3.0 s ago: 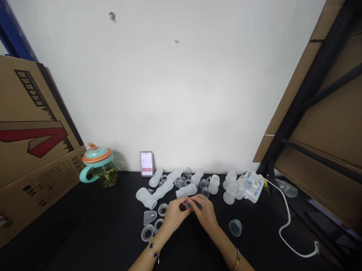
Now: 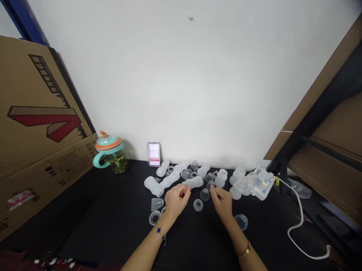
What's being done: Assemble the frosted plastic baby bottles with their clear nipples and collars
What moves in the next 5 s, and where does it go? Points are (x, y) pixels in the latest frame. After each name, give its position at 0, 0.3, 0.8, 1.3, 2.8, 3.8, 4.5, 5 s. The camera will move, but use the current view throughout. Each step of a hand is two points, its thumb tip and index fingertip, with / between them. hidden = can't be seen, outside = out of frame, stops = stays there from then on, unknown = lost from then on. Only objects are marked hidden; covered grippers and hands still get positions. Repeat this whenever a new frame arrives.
left hand: (188, 187)/(184, 197) (185, 186)/(184, 184) (184, 188)/(186, 183) (187, 184)/(187, 182) (182, 178)/(182, 173) (193, 194)/(188, 169) (194, 195)/(188, 169) (192, 188)/(186, 175)
right hand: (211, 187)/(218, 202) (209, 185)/(215, 199) (208, 186)/(212, 199) (206, 185)/(207, 194) (199, 192)/(204, 187) (196, 194)/(197, 181) (196, 194)/(197, 182) (199, 195)/(195, 185)

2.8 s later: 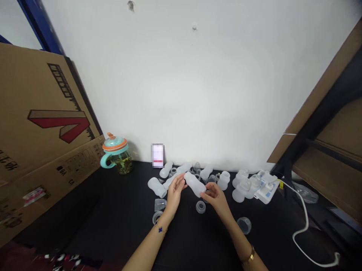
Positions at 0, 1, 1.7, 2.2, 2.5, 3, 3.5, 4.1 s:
left hand: (185, 180)/(185, 174) (196, 195)/(190, 171) (196, 196)/(190, 170) (194, 190)/(189, 176) (196, 195)/(192, 181) (195, 192)/(192, 179) (190, 184)/(193, 178) (190, 184)/(192, 178)
right hand: (201, 193)/(206, 189) (198, 196)/(199, 183) (199, 196)/(199, 183) (201, 197)/(198, 186) (200, 198)/(198, 186) (199, 195)/(197, 187) (207, 200)/(200, 196) (200, 212)/(196, 206)

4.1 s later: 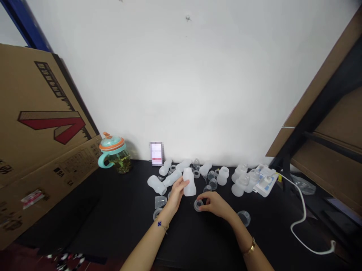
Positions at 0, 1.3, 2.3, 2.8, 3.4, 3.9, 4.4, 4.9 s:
clear collar with nipple: (199, 205) (210, 183) (212, 182) (213, 181) (209, 182) (207, 183) stops
frosted plastic baby bottle: (189, 183) (190, 184) (193, 190) (197, 193) stops
left hand: (189, 181)/(191, 174) (191, 181)/(194, 176) (196, 188)/(198, 181) (200, 191)/(202, 186) stops
right hand: (201, 208)/(196, 202) (212, 176)/(208, 181) (216, 179)/(215, 178) (217, 177)/(214, 175) (213, 177)/(211, 175) (212, 178)/(209, 176) stops

